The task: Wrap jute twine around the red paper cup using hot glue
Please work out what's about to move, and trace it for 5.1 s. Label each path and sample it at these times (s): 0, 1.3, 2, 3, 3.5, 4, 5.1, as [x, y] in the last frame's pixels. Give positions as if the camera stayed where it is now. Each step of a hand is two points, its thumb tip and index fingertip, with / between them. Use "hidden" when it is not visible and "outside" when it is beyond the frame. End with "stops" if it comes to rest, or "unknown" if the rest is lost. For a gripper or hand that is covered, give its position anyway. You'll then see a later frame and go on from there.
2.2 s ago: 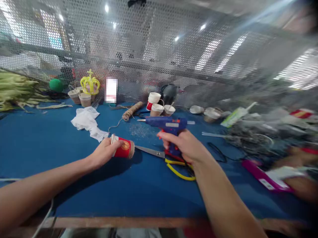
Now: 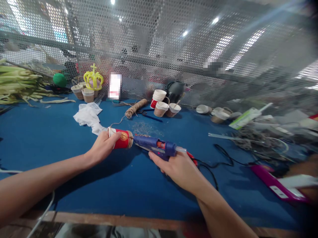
right hand: [150, 153]/[159, 165] [150, 153]/[159, 165] [152, 152]/[153, 158] [153, 150]/[160, 159] [153, 152]/[161, 163] [153, 150]/[160, 162] [152, 154]/[160, 166]

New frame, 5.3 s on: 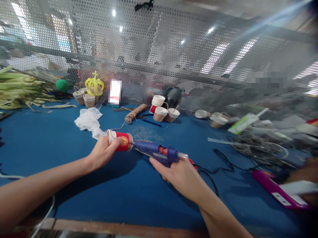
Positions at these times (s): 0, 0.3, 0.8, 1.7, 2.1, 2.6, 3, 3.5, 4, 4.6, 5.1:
red paper cup: [122, 142] [123, 142] [123, 143] [123, 142] [121, 141] [123, 142] [125, 145] [125, 144] [128, 151] [132, 164] [130, 162]
blue hot glue gun: [160, 153] [162, 150] [163, 149] [162, 150] [159, 154] [162, 149] [163, 147] [177, 125] [169, 140] stops
jute twine: [120, 128] [120, 128] [120, 128] [120, 128] [120, 128] [120, 128] [120, 128] [120, 128] [120, 128] [139, 143] [148, 144]
right hand: [153, 157]/[155, 165] [154, 154]/[151, 159] [153, 155]/[157, 165] [153, 156]/[164, 171] [151, 159]/[162, 174] [152, 156]/[156, 166] [153, 153]/[155, 163] [168, 127]/[169, 136] [152, 131]/[156, 139] [141, 127]/[137, 134] [158, 123]/[155, 130]

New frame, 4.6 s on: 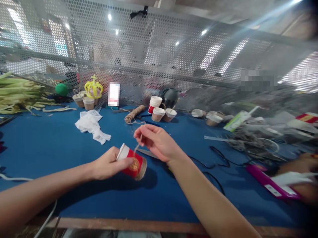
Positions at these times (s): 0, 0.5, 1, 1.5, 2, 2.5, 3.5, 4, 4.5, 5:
red paper cup: [133, 163] [131, 161] [128, 162] [130, 162] [130, 163] [129, 164] [125, 151] [123, 145] [127, 146] [124, 146]
jute twine: [139, 143] [147, 143] [147, 144] [146, 144] [142, 148] [141, 147] [135, 138] [134, 137] [137, 138] [134, 135]
left hand: [134, 159]/[121, 169] [135, 159]/[127, 167] [133, 156]/[126, 163] [134, 161]/[130, 168] [132, 170]/[121, 181] [130, 173]/[126, 182] unknown
right hand: [140, 128]/[137, 134] [155, 123]/[153, 130] [157, 123]/[154, 130] [152, 125]/[150, 132] [144, 130]/[144, 137] [140, 133]/[141, 141] [138, 138]/[139, 142] [133, 148]/[134, 147] [140, 139]/[142, 144] [138, 144]/[139, 149]

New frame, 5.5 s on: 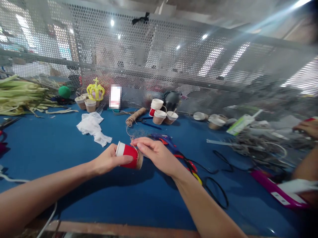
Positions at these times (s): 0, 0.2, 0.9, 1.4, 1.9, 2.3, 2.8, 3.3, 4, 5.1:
red paper cup: [130, 156] [129, 161] [134, 173] [128, 154] [126, 148] [124, 146] stops
blue hot glue gun: [166, 140] [166, 140] [166, 140] [165, 138] [164, 135] [160, 150] [159, 153] [160, 151] [161, 151] [160, 154]
jute twine: [132, 139] [123, 140] [126, 146] [122, 133] [122, 132] stops
left hand: [133, 158]/[131, 161] [135, 157]/[132, 165] [137, 168]/[126, 175] [131, 148]/[129, 157] [127, 144]/[127, 153] [127, 140]/[130, 146] [126, 139]/[128, 146] [127, 143]/[131, 148] [126, 145]/[125, 154] [126, 142]/[130, 148]
right hand: [137, 144]/[129, 146] [131, 149]/[125, 149] [134, 149]/[130, 146] [165, 144]/[165, 142] [155, 144]/[154, 147] [151, 156]/[156, 163] [152, 158]/[153, 161] [153, 157]/[154, 161] [153, 158]/[156, 162] [153, 160]/[157, 165]

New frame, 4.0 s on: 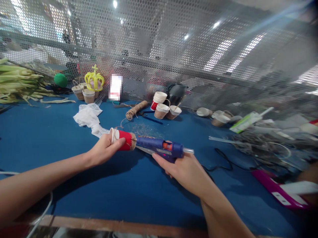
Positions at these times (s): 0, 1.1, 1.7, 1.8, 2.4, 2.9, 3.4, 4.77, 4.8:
blue hot glue gun: [163, 147] [162, 151] [166, 147] [166, 147] [167, 148] [167, 148] [166, 150] [164, 154] [164, 154]
left hand: [125, 139]/[125, 149] [126, 136]/[130, 143] [126, 146]/[120, 155] [126, 146]/[119, 155] [125, 148]/[119, 156] [125, 147]/[119, 155] [126, 141]/[123, 152] [126, 138]/[129, 146] [126, 138]/[129, 146]
right hand: [154, 154]/[156, 158] [154, 156]/[158, 161] [156, 154]/[158, 160] [156, 154]/[158, 161] [157, 154]/[164, 166] [157, 154]/[163, 164] [156, 156]/[161, 162] [155, 159]/[162, 167] [155, 159]/[162, 168]

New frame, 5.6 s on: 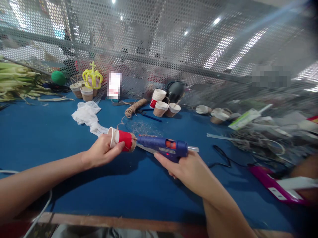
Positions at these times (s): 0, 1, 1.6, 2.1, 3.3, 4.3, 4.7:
red paper cup: [124, 140] [124, 141] [127, 146] [129, 156] [128, 153] [127, 156] [126, 156]
blue hot glue gun: [166, 147] [170, 129] [165, 129] [169, 133] stops
jute twine: [121, 122] [121, 123] [123, 123] [121, 134] [140, 138] [138, 136] [137, 136]
left hand: [124, 142]/[120, 152] [123, 141]/[117, 150] [127, 147]/[118, 156] [128, 156]/[131, 165] [129, 153]/[122, 161] [127, 163]/[114, 172] [127, 161]/[114, 170]
right hand: [156, 153]/[162, 162] [161, 134]/[164, 137] [162, 126]/[166, 133] [116, 146]/[116, 138] [139, 132]/[140, 134] [135, 139]/[136, 141] [134, 140]/[135, 142]

